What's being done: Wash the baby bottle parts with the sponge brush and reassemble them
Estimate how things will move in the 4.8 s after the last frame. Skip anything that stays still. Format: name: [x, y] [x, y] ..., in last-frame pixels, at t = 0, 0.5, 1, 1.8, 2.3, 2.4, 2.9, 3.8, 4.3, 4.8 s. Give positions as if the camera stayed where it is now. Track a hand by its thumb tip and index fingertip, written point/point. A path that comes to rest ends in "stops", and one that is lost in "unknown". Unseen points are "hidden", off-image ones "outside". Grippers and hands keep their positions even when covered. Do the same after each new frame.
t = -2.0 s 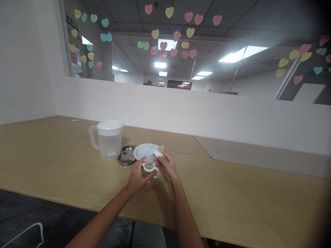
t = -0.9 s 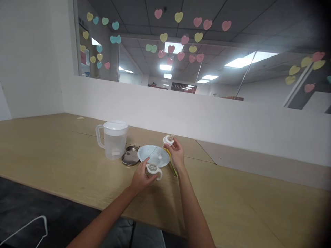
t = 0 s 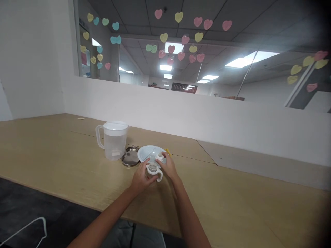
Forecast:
white screw collar ring: [160, 158] [168, 160] [168, 159] [174, 158] [174, 157] [174, 157] [165, 160] [160, 160] stops
translucent lidded pitcher: [115, 141] [115, 141] [115, 141] [115, 141] [115, 141] [115, 141] [115, 141] [115, 141] [115, 140] [121, 137]
left hand: [156, 175]/[150, 159] [156, 175]/[150, 159] [156, 175]/[150, 159] [156, 175]/[151, 160] [156, 175]/[152, 161] [156, 175]/[152, 160] [156, 175]/[151, 160] [133, 157]/[128, 147] [104, 140]/[103, 141] [108, 128]/[106, 131]
right hand: [157, 160]/[160, 154] [165, 159]/[168, 158] [168, 160]/[166, 155] [170, 158]/[172, 160] [170, 157]/[168, 153] [169, 157]/[169, 152] [162, 158]/[163, 156] [166, 158]/[165, 156] stops

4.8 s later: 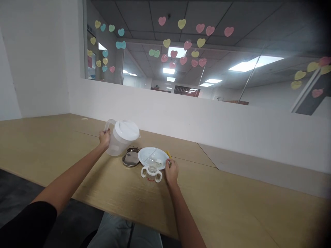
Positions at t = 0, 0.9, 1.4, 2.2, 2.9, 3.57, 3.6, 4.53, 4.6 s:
translucent lidded pitcher: [122, 138] [137, 137] [134, 137] [143, 143] [121, 137] [117, 142] stops
left hand: [110, 129]/[108, 131] [131, 122]/[132, 122] [132, 122]/[133, 122] [136, 125]/[136, 124] [107, 132]/[105, 132] [103, 140]/[100, 140] [103, 140]/[100, 140] [154, 155]/[155, 155] [156, 157]/[157, 157]
right hand: [168, 160]/[166, 160] [167, 161]/[166, 160] [166, 162]/[165, 160] [166, 162]/[165, 161] [166, 162]/[165, 161] [170, 160]/[168, 159] [170, 160]/[169, 159] [175, 169]/[173, 169] [176, 169]/[174, 168]

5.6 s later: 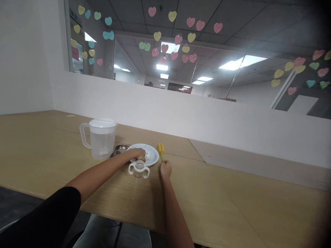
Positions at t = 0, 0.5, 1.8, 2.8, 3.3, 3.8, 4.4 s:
yellow sponge brush with green handle: [161, 153] [161, 152] [151, 144] [151, 145] [151, 145] [151, 146] [143, 149]
clear plastic bottle cap: hidden hidden [140, 156] [140, 156] [140, 156] [134, 152] [126, 146]
translucent silicone nipple: hidden [142, 157] [140, 140] [127, 137] [122, 148] [122, 149] hidden
right hand: [164, 162]/[162, 161] [164, 162]/[162, 161] [157, 157]/[156, 158] [158, 157]/[157, 158] [157, 157]/[157, 158] [157, 157]/[157, 158] [152, 159]/[152, 161]

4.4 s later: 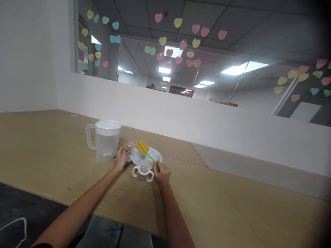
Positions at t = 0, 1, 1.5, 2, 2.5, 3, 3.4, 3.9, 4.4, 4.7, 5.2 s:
yellow sponge brush with green handle: [147, 152] [144, 157] [152, 152] stops
clear plastic bottle cap: [130, 148] [129, 153] [124, 151] [124, 154] stops
thin clear bottle straw: hidden hidden hidden hidden hidden hidden hidden hidden [147, 154] [144, 148] [143, 145]
left hand: [125, 145]/[129, 143] [131, 157]/[126, 150] [125, 154]/[120, 147] [123, 157]/[121, 149] [126, 159]/[124, 158] [126, 156]/[128, 152] unknown

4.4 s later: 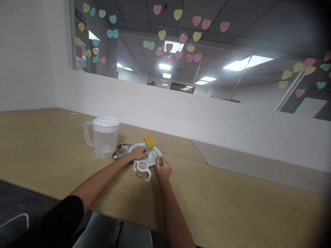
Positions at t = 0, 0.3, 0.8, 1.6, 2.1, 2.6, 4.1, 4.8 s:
white screw collar ring: [148, 155] [148, 155] [148, 155] [148, 155] [148, 155] [148, 154] [144, 136] [121, 150]
thin clear bottle straw: [146, 152] [143, 146] [142, 143] [122, 146] [128, 147] hidden hidden hidden
left hand: [147, 157]/[147, 155] [145, 149]/[145, 147] [143, 142]/[143, 141] [123, 148]/[124, 144] [128, 150]/[130, 147] [149, 158]/[148, 155] [144, 140]/[144, 134] [122, 152]/[120, 146]

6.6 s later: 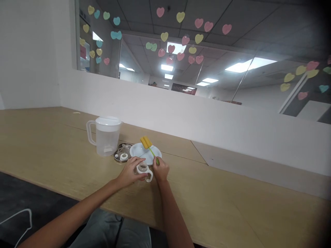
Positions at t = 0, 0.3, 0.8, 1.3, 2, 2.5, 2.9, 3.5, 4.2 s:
clear baby bottle with white handles: [143, 171] [140, 171] [130, 142] [129, 136] [131, 137] [137, 138] [135, 136] [133, 133] [150, 169]
yellow sponge brush with green handle: [150, 148] [149, 148] [146, 148] [145, 151] [144, 151] [148, 151] [149, 150] [162, 145] [161, 158]
left hand: [147, 174]/[146, 160] [146, 178]/[144, 165] [134, 146]/[135, 136] [136, 141]/[142, 138] [138, 140]/[140, 142] [145, 144]/[146, 145] [142, 139]/[143, 140] [141, 136]/[141, 138] [154, 175]/[155, 155]
right hand: [156, 157]/[155, 158] [156, 157]/[155, 159] [155, 158]/[153, 160] [150, 159]/[150, 159] [151, 158]/[152, 161] [154, 158]/[155, 162] [156, 157]/[157, 162] [167, 156]/[165, 159] [164, 162]/[162, 165]

